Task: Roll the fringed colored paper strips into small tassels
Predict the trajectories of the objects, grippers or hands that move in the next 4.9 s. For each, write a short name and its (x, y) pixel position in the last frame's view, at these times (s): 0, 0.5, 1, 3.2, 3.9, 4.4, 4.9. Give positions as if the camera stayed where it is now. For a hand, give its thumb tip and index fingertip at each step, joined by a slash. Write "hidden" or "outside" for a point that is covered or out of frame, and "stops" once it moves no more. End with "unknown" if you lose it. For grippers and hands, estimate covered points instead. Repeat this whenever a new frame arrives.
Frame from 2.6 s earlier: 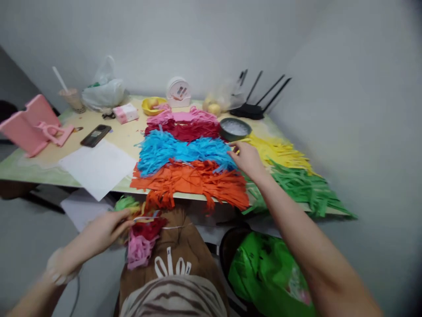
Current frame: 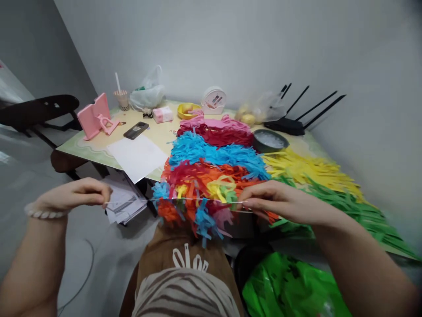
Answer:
multicolored tassel garland on white string: (196, 203) (184, 205) (180, 228) (81, 235) (114, 217) (85, 226) (71, 230)
left hand: (119, 196)/(109, 203) (186, 246)/(188, 253) (186, 212)/(190, 192) (85, 215)/(77, 217) (105, 206)/(101, 193) unknown
right hand: (236, 201)/(238, 211) (177, 209)/(182, 218) (184, 204)/(197, 211) (172, 227)/(174, 228) (213, 137)/(227, 138) unknown

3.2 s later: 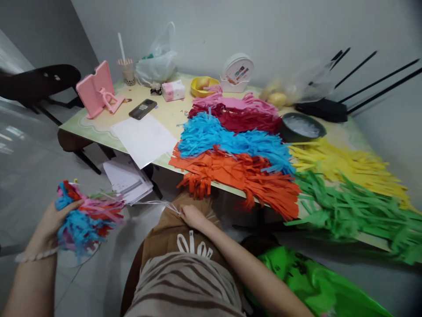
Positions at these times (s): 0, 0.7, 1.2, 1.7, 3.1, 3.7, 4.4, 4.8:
multicolored tassel garland on white string: (86, 218) (113, 214) (87, 212) (76, 211) (168, 179) (191, 193) (179, 143) (171, 136)
left hand: (88, 200)/(80, 201) (105, 196)/(101, 180) unknown
right hand: (177, 214)/(179, 214) (254, 117)/(273, 119) unknown

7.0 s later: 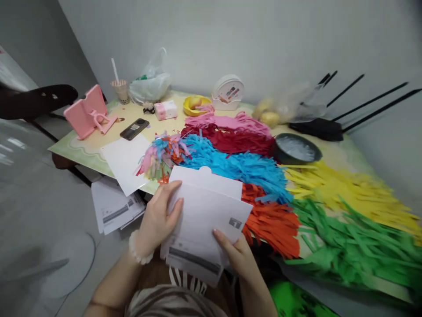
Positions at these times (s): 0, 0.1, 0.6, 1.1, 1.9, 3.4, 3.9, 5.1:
white printed packaging envelope: (203, 225) (207, 228) (214, 232) (214, 234) (208, 217) (210, 222) (210, 224) (207, 240)
left hand: (178, 202)/(177, 187) (187, 198)/(185, 189) (197, 203)/(174, 205) (187, 191)/(188, 199) (179, 194)/(173, 208) (182, 198)/(171, 193) (183, 196)/(172, 199) (203, 206)/(206, 210)
right hand: (216, 228)/(209, 225) (218, 230)/(211, 227) (217, 241)/(210, 224) (243, 212)/(226, 218) (236, 207)/(226, 208) (242, 208)/(245, 207) (242, 212)/(246, 209) (230, 223)/(217, 222)

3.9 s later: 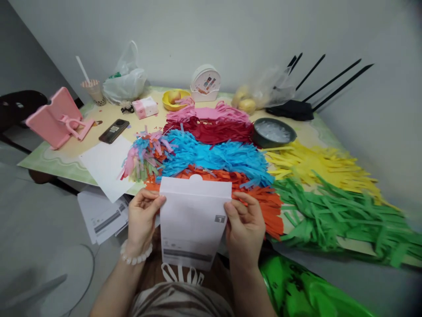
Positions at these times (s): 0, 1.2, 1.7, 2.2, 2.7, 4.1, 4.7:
white printed packaging envelope: (193, 222) (190, 238) (196, 240) (211, 240) (228, 244) (181, 221) (174, 226)
left hand: (165, 197)/(156, 201) (185, 204)/(190, 206) (194, 207)/(198, 206) (215, 209)/(215, 207) (240, 217)/(248, 217) (197, 191)/(190, 185) (187, 196)/(179, 199)
right hand: (225, 203)/(229, 199) (214, 216)/(201, 218) (224, 219)/(210, 219) (241, 221)/(228, 221) (264, 227)/(252, 226) (212, 213)/(212, 204) (212, 220)/(208, 205)

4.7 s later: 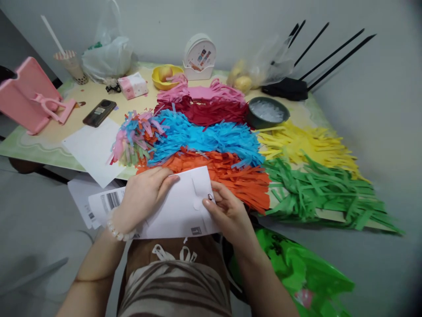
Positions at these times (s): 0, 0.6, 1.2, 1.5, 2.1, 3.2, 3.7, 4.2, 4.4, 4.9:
white printed packaging envelope: (165, 206) (157, 206) (159, 207) (162, 209) (114, 227) (87, 208) (87, 211) (84, 217) (90, 227) (99, 235)
left hand: (177, 176)/(170, 181) (175, 179)/(163, 185) (175, 179)/(169, 185) (170, 184)/(164, 187) (112, 205)/(115, 216) (102, 186)/(105, 193) (103, 186)/(107, 193) (72, 201)/(81, 210) (58, 209)/(65, 224) (64, 216)/(73, 234)
right hand: (202, 199)/(198, 185) (193, 201)/(200, 177) (194, 203)/(196, 192) (193, 200)/(190, 200) (136, 212)/(144, 223) (113, 177)/(105, 179) (113, 180)/(103, 179) (106, 179)/(114, 169) (93, 199)/(98, 186) (101, 206)/(104, 192)

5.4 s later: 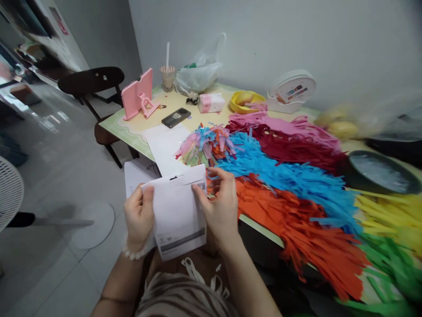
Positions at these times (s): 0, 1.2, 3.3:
multicolored tassel garland on white string: (206, 144) (203, 142) (217, 251)
white printed packaging envelope: (177, 211) (156, 141) (169, 219)
left hand: (148, 187)/(150, 200) (156, 162)/(159, 158) (151, 190)/(150, 182)
right hand: (195, 190)/(206, 173) (204, 142)/(197, 128) (190, 203)/(192, 195)

